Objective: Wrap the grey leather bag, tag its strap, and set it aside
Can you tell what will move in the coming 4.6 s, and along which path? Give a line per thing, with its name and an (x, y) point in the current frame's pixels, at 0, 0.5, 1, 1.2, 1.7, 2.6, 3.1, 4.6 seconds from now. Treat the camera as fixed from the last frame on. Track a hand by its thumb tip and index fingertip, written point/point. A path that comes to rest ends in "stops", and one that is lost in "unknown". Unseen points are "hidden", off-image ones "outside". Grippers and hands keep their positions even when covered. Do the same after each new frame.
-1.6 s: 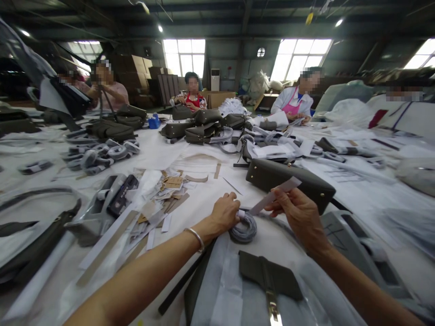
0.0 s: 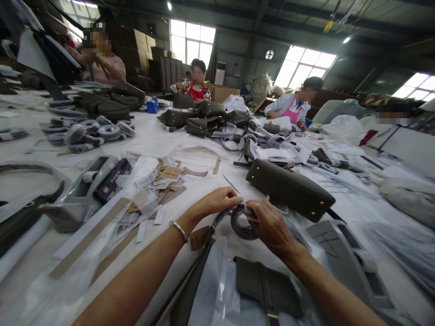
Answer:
coiled grey strap: (245, 222) (235, 227) (238, 225) (239, 220) (240, 221) (240, 221) (239, 217) hidden
white and tan paper strip: (249, 214) (233, 201) (240, 205) (243, 201) (246, 208) (242, 210) (240, 206) hidden
left hand: (244, 205)/(238, 209) (242, 210)/(228, 213) (242, 205)/(236, 212) (240, 205)/(238, 205) (242, 212)/(240, 207) (241, 212)/(241, 209) (244, 209)/(238, 205) unknown
right hand: (251, 213)/(246, 211) (239, 220)/(231, 214) (240, 208)/(243, 214) (242, 204)/(251, 207) (244, 207)/(251, 211) (259, 219)/(243, 211) (379, 248)/(366, 237) outside

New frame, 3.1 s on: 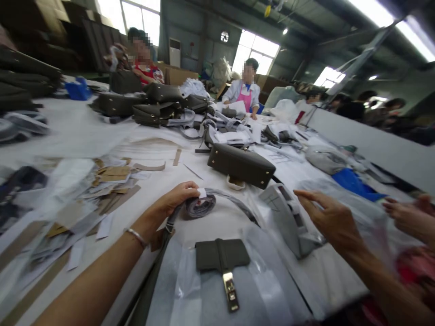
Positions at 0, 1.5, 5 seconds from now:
grey leather bag in white wrapping: (221, 272) (221, 272) (231, 276)
right hand: (300, 198)/(295, 193) (333, 252)/(328, 256) outside

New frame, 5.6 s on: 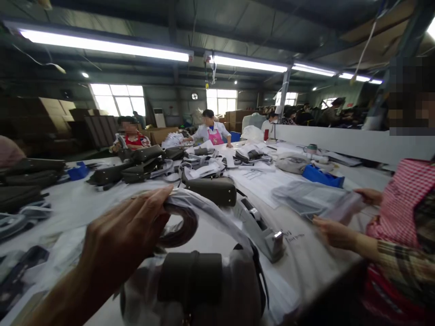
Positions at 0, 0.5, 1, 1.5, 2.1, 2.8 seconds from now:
grey leather bag in white wrapping: (192, 285) (208, 206) (216, 144) (210, 166) stops
coiled grey strap: (175, 222) (195, 147) (215, 121) hidden hidden hidden
dark grey leather bag with metal studs: (212, 191) (212, 191) (212, 191) (215, 190) (202, 162) (178, 280)
left hand: (163, 212)/(174, 189) (192, 143)/(190, 134) (215, 121)/(214, 106) (199, 199)/(203, 186) (188, 155)/(188, 155) outside/(156, 295)

